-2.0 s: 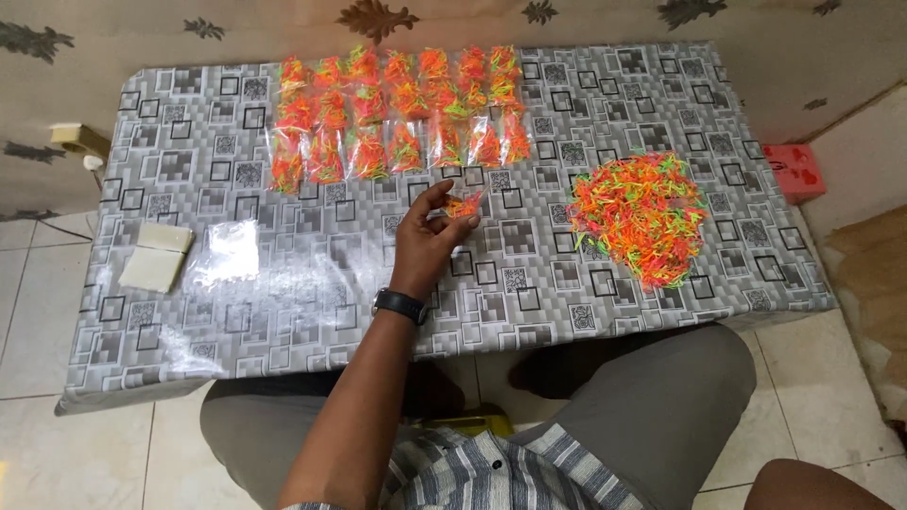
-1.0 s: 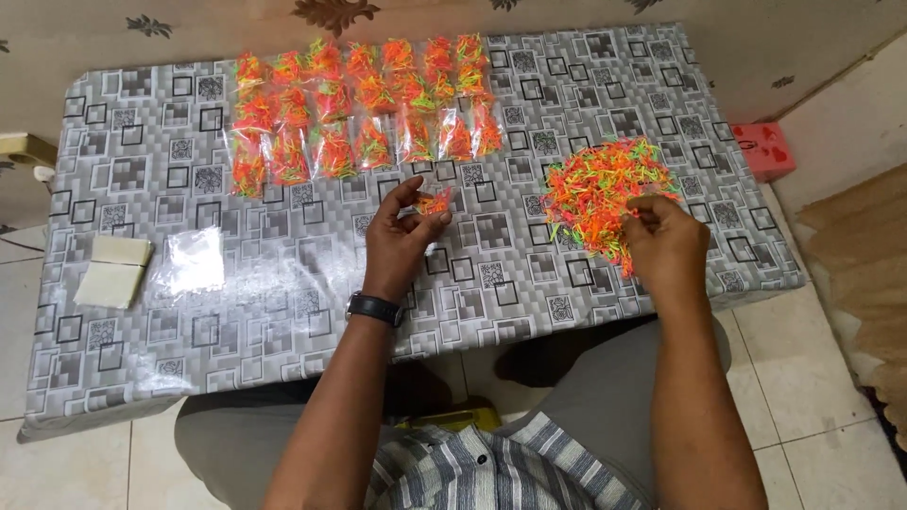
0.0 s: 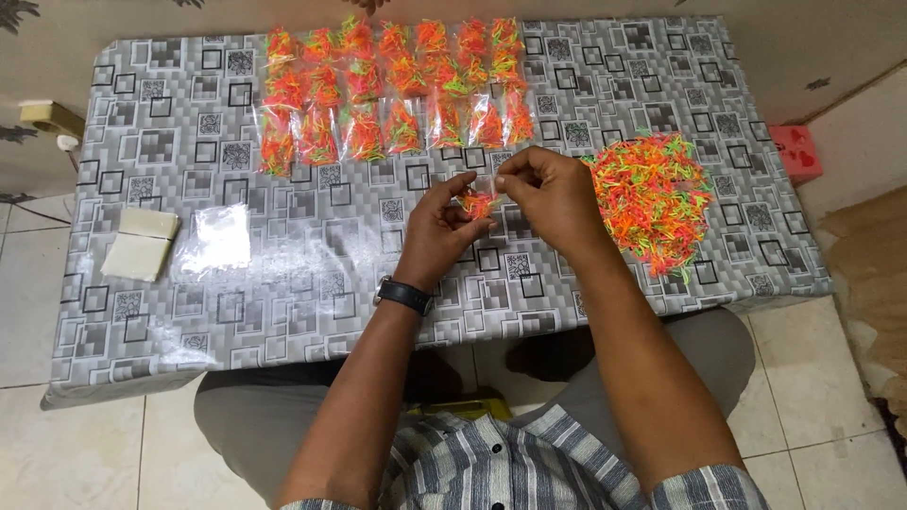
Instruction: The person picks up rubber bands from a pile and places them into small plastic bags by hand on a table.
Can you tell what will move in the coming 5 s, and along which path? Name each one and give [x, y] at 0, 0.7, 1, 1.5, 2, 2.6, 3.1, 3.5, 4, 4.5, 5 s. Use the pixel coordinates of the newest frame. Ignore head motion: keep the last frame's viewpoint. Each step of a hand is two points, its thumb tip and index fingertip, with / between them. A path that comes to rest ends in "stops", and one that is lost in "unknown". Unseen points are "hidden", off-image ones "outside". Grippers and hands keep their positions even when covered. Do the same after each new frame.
yellow-green rubber band: hidden hidden hidden hidden hidden [681, 172] [681, 188] [529, 174] [498, 192] hidden hidden
right hand: [505, 181]/[498, 171] [611, 203]/[632, 179] [661, 185]/[656, 176] [677, 202]/[681, 194] [701, 179]/[689, 169] [688, 178]/[685, 171] [685, 198]/[686, 191] [540, 184]/[539, 173] [510, 171]/[505, 166] [498, 200]/[512, 171] [494, 216]/[502, 175]

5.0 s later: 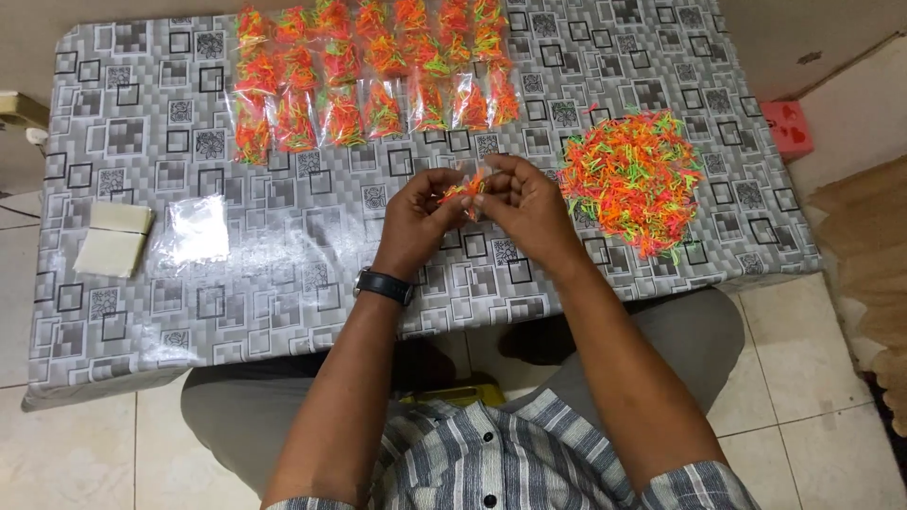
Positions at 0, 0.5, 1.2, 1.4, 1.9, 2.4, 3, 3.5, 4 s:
small clear bag of colorful rubber bands: [466, 191] [470, 195] [472, 198] [474, 202] [474, 197] [473, 195] [442, 171] [435, 163] [436, 170]
pink rubber band: hidden hidden [554, 178] [506, 171] [484, 179] hidden hidden hidden hidden
left hand: [472, 200]/[462, 171] [476, 206]/[465, 177] [476, 215]/[470, 182] [476, 216]/[474, 184] [476, 216]/[473, 184] [474, 214]/[469, 183] [434, 183]/[435, 173] [432, 179]/[426, 160] [446, 189]/[432, 162]
right hand: [480, 201]/[488, 159] [485, 197]/[487, 177] [560, 184]/[562, 174] [512, 172]/[513, 164] [507, 174]/[486, 169] [523, 174]/[492, 157] [476, 201]/[461, 181] [455, 245]/[454, 237] [505, 222]/[505, 200]

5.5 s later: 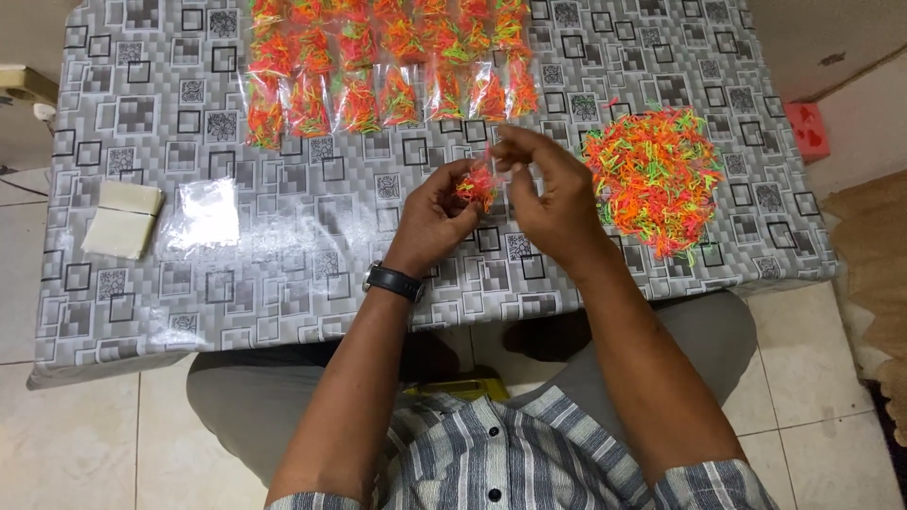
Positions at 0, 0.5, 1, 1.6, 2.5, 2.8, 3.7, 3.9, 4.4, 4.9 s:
small clear bag of colorful rubber bands: [476, 184] [476, 185] [449, 163] [475, 179] [485, 184] [484, 185] [470, 166] [467, 165] [469, 166] [497, 110]
left hand: [477, 208]/[479, 163] [480, 206]/[481, 162] [452, 176]/[446, 150] [478, 190]/[474, 177] [485, 199]/[484, 184] [484, 198]/[485, 182] [467, 180]/[462, 160] [460, 176]/[458, 161] [461, 177]/[458, 167] [467, 178]/[453, 141]
right hand: [518, 166]/[496, 133] [514, 175]/[491, 135] [487, 192]/[481, 167] [524, 214]/[525, 208] [511, 164]/[495, 159] [515, 172]/[496, 167] [545, 146]/[558, 143] [507, 199]/[511, 172] [512, 199]/[513, 184] [516, 120]/[513, 126]

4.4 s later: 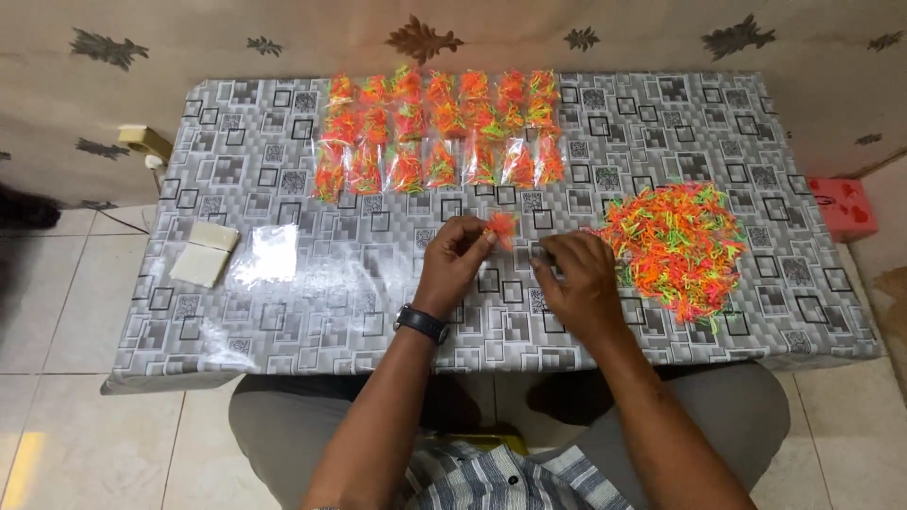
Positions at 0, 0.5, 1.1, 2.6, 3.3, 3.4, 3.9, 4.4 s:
small clear bag of colorful rubber bands: [500, 228] [527, 181] [537, 121] hidden hidden hidden hidden hidden
small empty clear plastic bag: hidden hidden hidden hidden [263, 257] [262, 257] [271, 272] [358, 273]
left hand: [493, 237]/[490, 228] [497, 238]/[487, 206] [490, 234]/[490, 211] [297, 263]/[282, 253] [246, 265]/[247, 253] [243, 266]/[243, 253] [273, 265]/[273, 260] [452, 257]/[462, 252]
right hand: [537, 259]/[539, 246] [544, 190]/[542, 195] [544, 130]/[550, 122] unknown

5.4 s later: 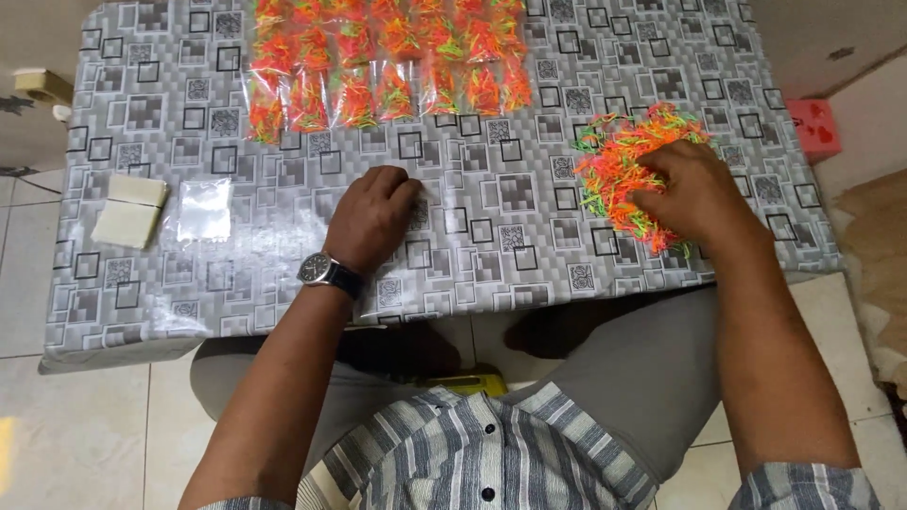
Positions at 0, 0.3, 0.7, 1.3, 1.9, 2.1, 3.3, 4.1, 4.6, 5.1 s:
small empty clear plastic bag: [437, 215] [436, 213] [433, 214] [432, 214] [427, 215] [429, 214] [429, 212] [417, 205] [417, 175] [452, 196]
left hand: [406, 198]/[416, 185] [402, 194]/[410, 185] [401, 189]/[403, 183] [404, 185]/[401, 186] [400, 189]/[400, 185] [402, 188]/[402, 187] [400, 188]/[402, 185] [400, 182]/[404, 181] [414, 183]/[425, 182] [434, 196]/[431, 182]
right hand: [633, 195]/[643, 159] [648, 167]/[663, 140] [675, 190]/[672, 164] [667, 220]/[681, 202] [672, 208]/[682, 213] [657, 239]/[657, 243] [601, 154]/[595, 141] [568, 202]/[564, 188] [437, 196]/[432, 198] [473, 184]/[470, 174]

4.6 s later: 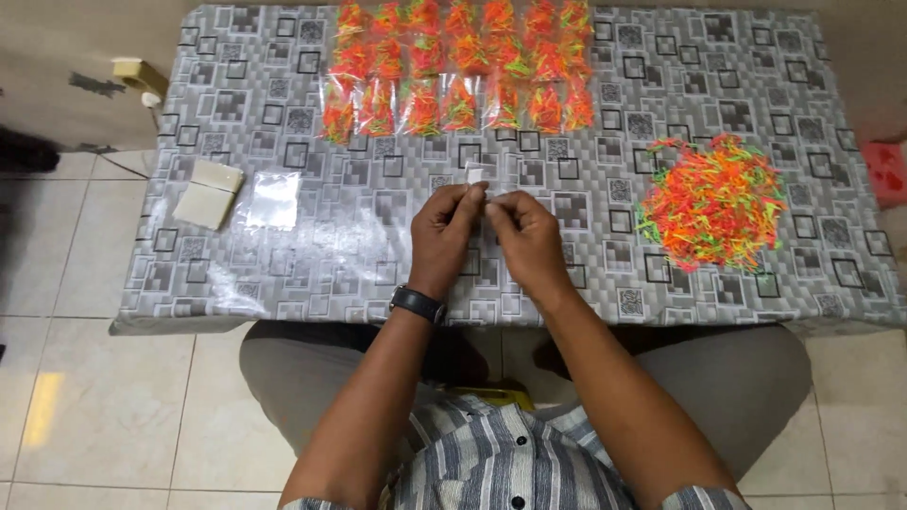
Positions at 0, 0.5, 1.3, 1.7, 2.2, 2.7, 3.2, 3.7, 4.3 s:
small empty clear plastic bag: [478, 183] [509, 206] [514, 206] [514, 206] [512, 211] [512, 221] [490, 208] [489, 204] [485, 192]
left hand: [476, 190]/[486, 190] [491, 204]/[489, 190] [494, 209]/[485, 166] [480, 206]/[485, 170] [506, 233]/[494, 169] [515, 245]/[516, 192] [503, 224]/[487, 182] [500, 221]/[484, 181] [498, 205]/[482, 163]
right hand: [494, 205]/[488, 206] [531, 196]/[529, 186] [520, 211]/[519, 205] [527, 211]/[517, 208] [524, 212]/[506, 208] [523, 224]/[499, 212] [599, 217]/[605, 193] [723, 210]/[734, 192] [711, 201]/[717, 193]

